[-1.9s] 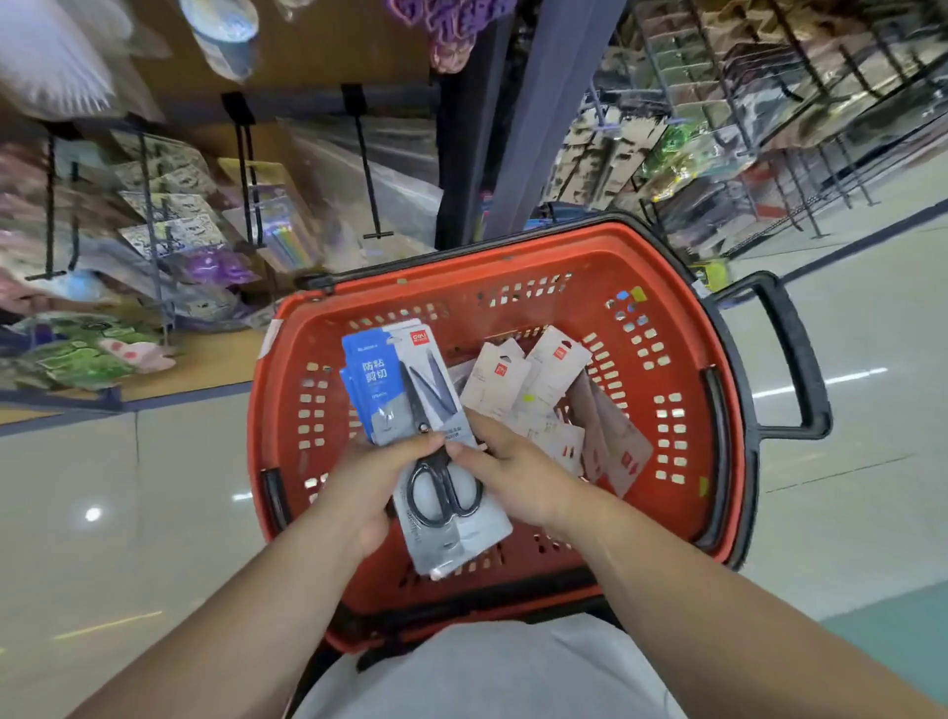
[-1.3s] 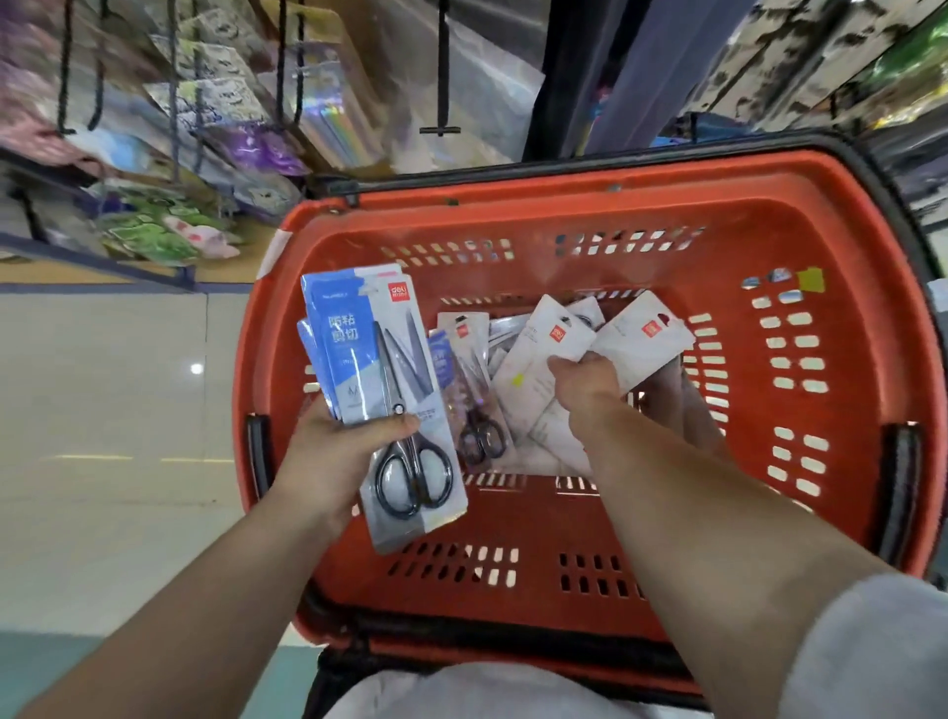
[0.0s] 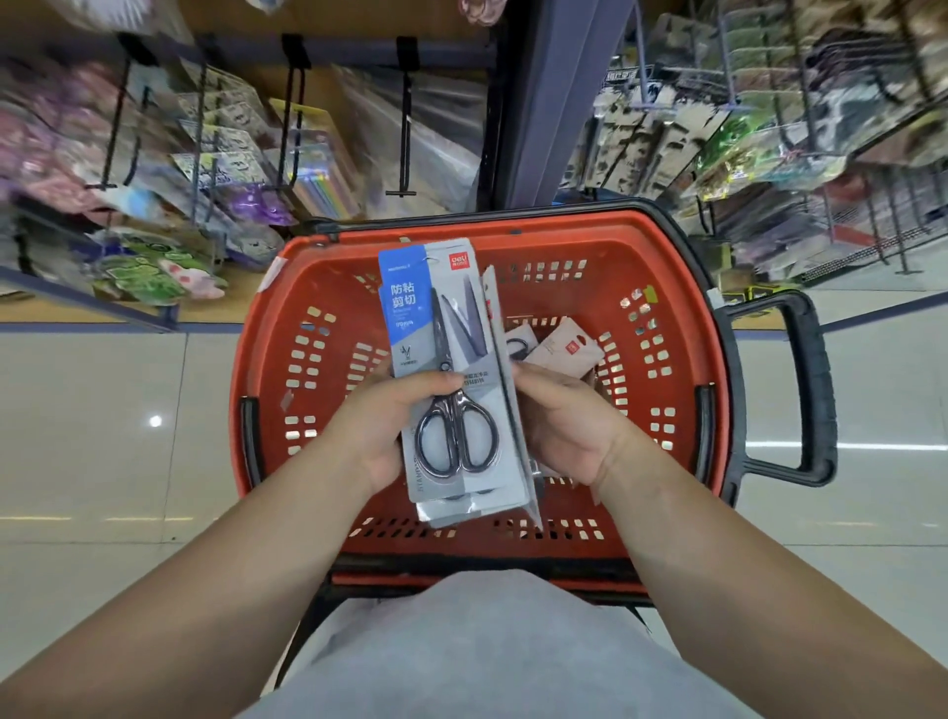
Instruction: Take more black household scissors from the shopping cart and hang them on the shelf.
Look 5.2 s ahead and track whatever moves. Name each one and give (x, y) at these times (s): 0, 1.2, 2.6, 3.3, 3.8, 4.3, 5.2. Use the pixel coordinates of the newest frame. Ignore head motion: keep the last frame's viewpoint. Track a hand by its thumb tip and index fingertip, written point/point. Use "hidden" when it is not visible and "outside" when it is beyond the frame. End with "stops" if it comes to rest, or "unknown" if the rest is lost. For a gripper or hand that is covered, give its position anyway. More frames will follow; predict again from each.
stack of packaged black scissors: (449, 383) (430, 409) (366, 406) (405, 394) (411, 407) (396, 397) (319, 341)
packaged black scissors: hidden hidden hidden hidden (543, 425) (511, 439) (522, 390)
packaged black scissors: hidden (588, 402) (522, 379) (473, 405) (435, 423) (411, 415) (345, 321)
left hand: (464, 391)/(469, 352) (448, 419)/(442, 388) (390, 417)/(375, 382) (436, 388)/(441, 365) (435, 418)/(428, 388) (411, 406)/(406, 374) (335, 306)/(332, 277)
right hand: (495, 369)/(474, 368) (555, 399)/(568, 395) (533, 348)/(523, 341) (481, 326)/(469, 334) (564, 404)/(540, 388) (533, 431)/(536, 423) (504, 278)/(479, 282)

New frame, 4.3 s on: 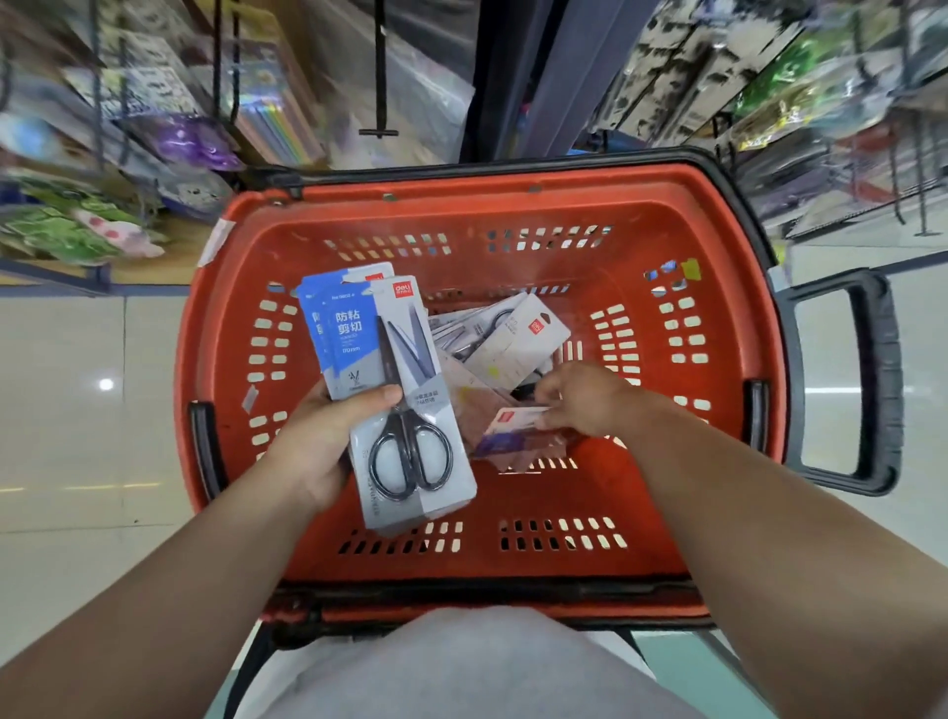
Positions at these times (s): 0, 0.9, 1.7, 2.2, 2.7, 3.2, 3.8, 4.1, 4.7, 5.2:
stack of packaged black scissors: (388, 397) (295, 370) hidden hidden hidden hidden hidden hidden hidden hidden
packaged black scissors: (518, 433) (671, 522) hidden hidden hidden hidden hidden hidden hidden hidden
packaged black scissors: (400, 403) (318, 420) hidden hidden hidden hidden hidden hidden hidden hidden
left hand: (408, 408)/(398, 368) (322, 334)/(306, 267) unknown
right hand: (540, 420)/(542, 410) (571, 277)/(530, 281) unknown

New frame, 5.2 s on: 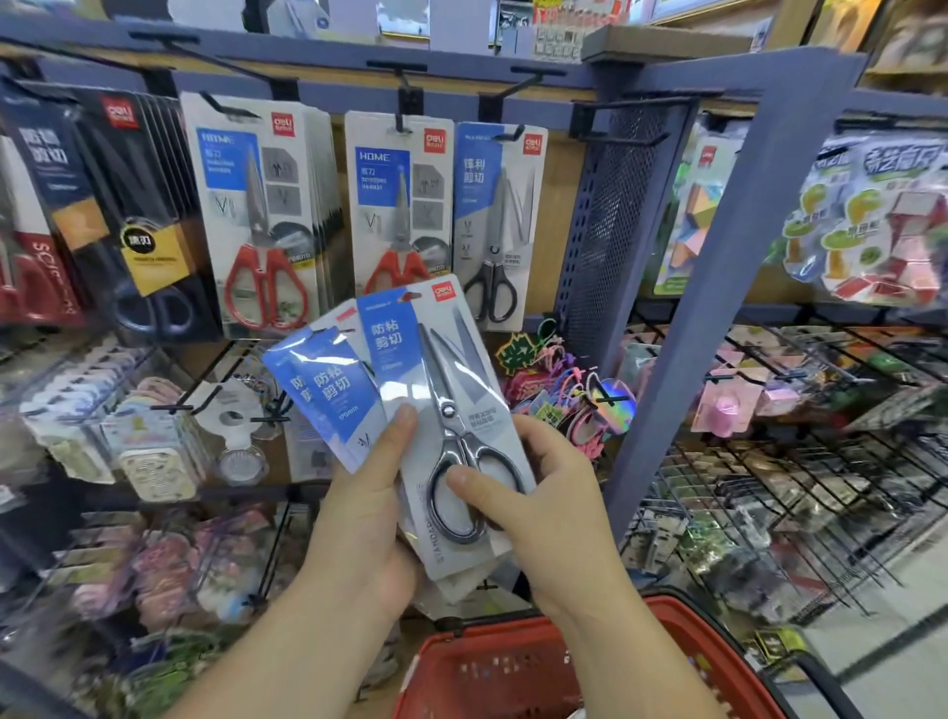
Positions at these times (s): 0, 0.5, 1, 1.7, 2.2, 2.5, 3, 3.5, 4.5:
stack of packaged black scissors: (348, 408) (341, 415) (380, 450) (357, 422) (352, 429) (377, 454) (354, 436) (361, 453) (342, 415)
packaged black scissors: (444, 426) (454, 418) (499, 394) (512, 252) (498, 230) (498, 230) (498, 230) (498, 230) hidden
packaged black scissors: hidden hidden (378, 462) (361, 419) (350, 429) (376, 464) (439, 439) (514, 377) (505, 252)
packaged black scissors: hidden hidden hidden hidden hidden hidden hidden (358, 453) (325, 410)
left hand: (421, 413)/(425, 393) (382, 417)/(407, 414) (415, 429)/(415, 414) (375, 407)/(366, 377) (365, 419)/(363, 377) (395, 435)/(402, 404) (397, 433)/(413, 406) (382, 438)/(368, 399) (348, 405)/(353, 359)
right hand: (451, 474)/(468, 433) (469, 450)/(463, 442) (517, 427)/(499, 400) (525, 286)/(523, 293) (529, 324)/(527, 334) (403, 533)/(439, 438) (459, 474)/(472, 460) (557, 432)/(533, 403) (531, 321)/(527, 322)

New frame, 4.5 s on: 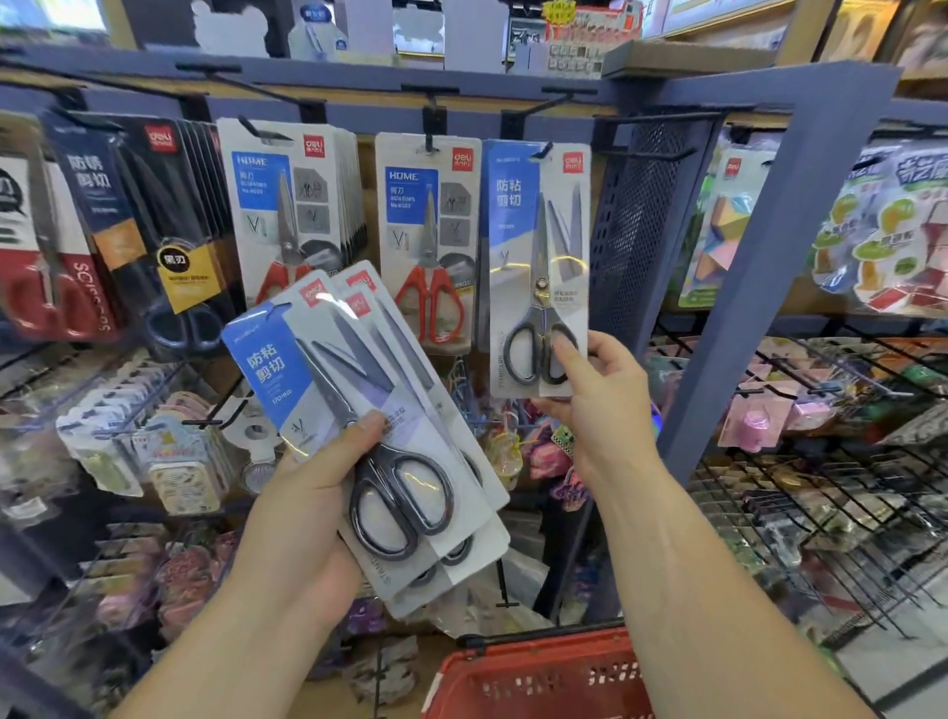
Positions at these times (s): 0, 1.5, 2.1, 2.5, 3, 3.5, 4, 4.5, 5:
stack of packaged black scissors: (373, 433) (403, 464) (400, 420) (397, 424) (414, 435) (425, 443) (451, 445) (406, 431) (378, 419)
packaged black scissors: (538, 270) (526, 253) (526, 253) hidden hidden hidden hidden hidden hidden
packaged black scissors: (363, 430) (526, 435) (571, 275) (539, 255) (539, 247) (539, 247) (539, 247) (539, 247) hidden
packaged black scissors: hidden (409, 479) (405, 430) (404, 431) (414, 443) (501, 435) (558, 437) (574, 292) (544, 264)
packaged black scissors: hidden hidden hidden hidden hidden hidden hidden (406, 431) (378, 419)
left hand: (380, 423)/(382, 376) (422, 466)/(402, 416) (413, 424)/(399, 376) (401, 418)/(394, 372) (421, 427)/(411, 382) (443, 441)/(468, 417) (465, 476)/(472, 437) (396, 432)/(409, 403) (369, 424)/(376, 390)
right hand: (558, 336)/(554, 337) (537, 484)/(544, 458) (577, 351)/(588, 339) (537, 330)/(538, 336) (508, 396)/(519, 379) (487, 500)/(517, 457) (532, 485)/(533, 462) (560, 367)/(574, 337) (537, 341)/(547, 326)

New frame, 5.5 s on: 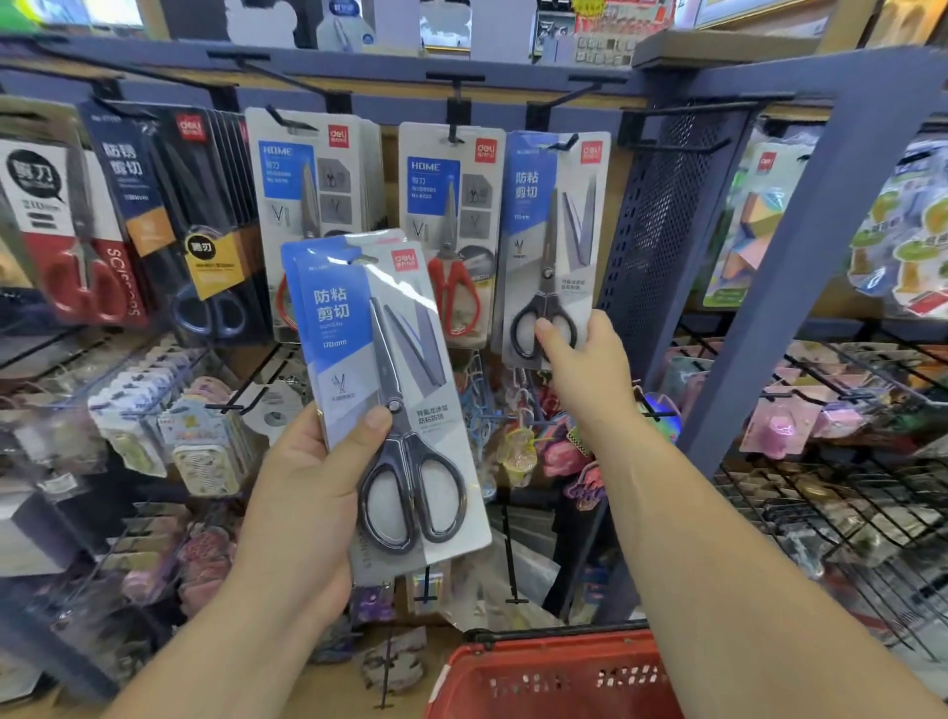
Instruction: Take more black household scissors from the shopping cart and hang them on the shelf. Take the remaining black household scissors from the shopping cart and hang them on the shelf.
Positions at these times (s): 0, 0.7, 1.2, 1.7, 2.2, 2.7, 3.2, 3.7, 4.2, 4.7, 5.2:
stack of packaged black scissors: (388, 408) (452, 443) (492, 428) (449, 322) (458, 289) (531, 279) (548, 259) (558, 268) (550, 248) (551, 256) (551, 256)
packaged black scissors: (551, 249) (600, 255) (600, 255) (600, 255) hidden hidden hidden hidden hidden hidden hidden
packaged black scissors: (391, 411) (472, 441) (611, 439) (615, 299) (591, 261) (596, 263) (601, 279) (605, 268) (593, 254) hidden hidden
left hand: (381, 413)/(386, 380) (456, 452)/(458, 421) (483, 478)/(495, 447) (412, 389)/(430, 367) (397, 352)/(420, 349) (471, 330)/(491, 335) (500, 304)/(515, 299) (520, 345)/(531, 360) (523, 324)/(520, 359) (534, 410)/(495, 384) outside/(443, 701)
right hand: (542, 319)/(559, 327) (496, 500)/(500, 470) (635, 489)/(619, 483) (645, 348)/(645, 333) (630, 308)/(627, 307) (619, 308)/(610, 330) (631, 313)/(607, 330) (607, 312)/(593, 341) (591, 297)/(573, 322) (628, 392)/(623, 397) outside

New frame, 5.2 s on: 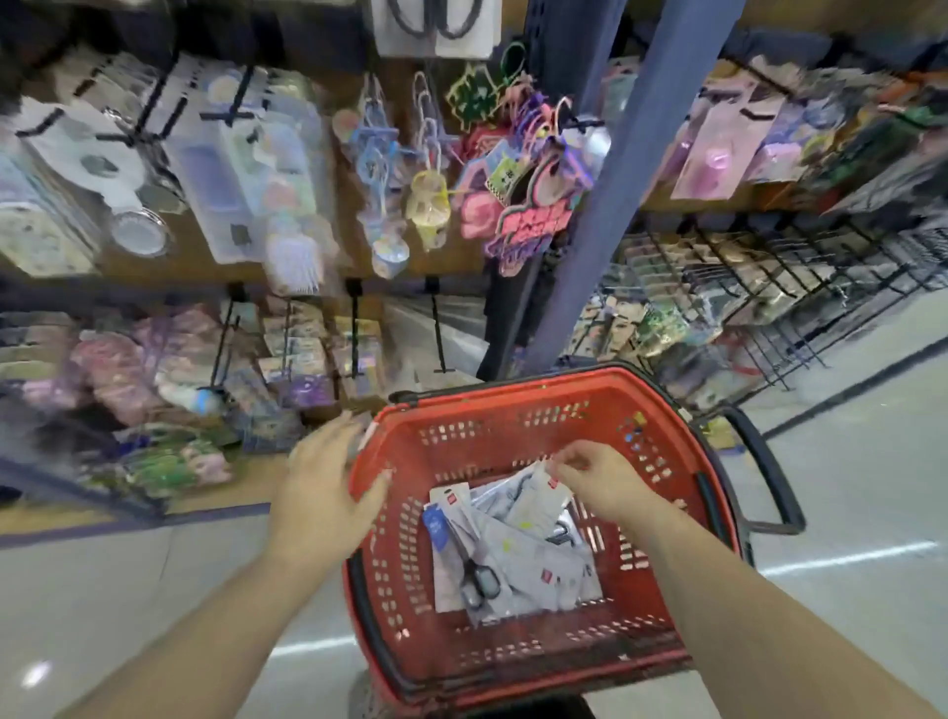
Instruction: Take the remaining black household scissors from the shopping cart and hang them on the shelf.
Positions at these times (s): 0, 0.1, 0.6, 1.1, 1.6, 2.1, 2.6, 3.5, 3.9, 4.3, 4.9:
pair of packaged black scissors: (530, 563) (530, 563) (530, 563) (527, 541) (531, 515) (480, 517) (437, 553) (456, 525) (486, 502) (484, 519) (392, 554)
packaged black scissors: (539, 500) (539, 500) (539, 500) (539, 500) (539, 500) (539, 500) (525, 519) (522, 486) (537, 514) (501, 505) (406, 541)
left hand: (391, 474)/(362, 435) (403, 529)/(369, 479) (422, 574)/(358, 530) (424, 579)/(384, 525) (504, 537)/(501, 508) (481, 510)/(475, 499) (449, 548)/(431, 533) (465, 532)/(455, 504) (489, 499)/(486, 475) (512, 519)/(497, 492) (421, 539)/(399, 516)
right hand: (544, 468)/(555, 476) (552, 500)/(566, 508) (542, 542)/(552, 543) (550, 540)/(560, 542) (543, 483)/(550, 489) (496, 517)/(488, 516) (538, 492)/(550, 465) (544, 485)/(535, 481) (515, 453)/(537, 460) (491, 430)/(493, 422) (477, 513)/(480, 518)

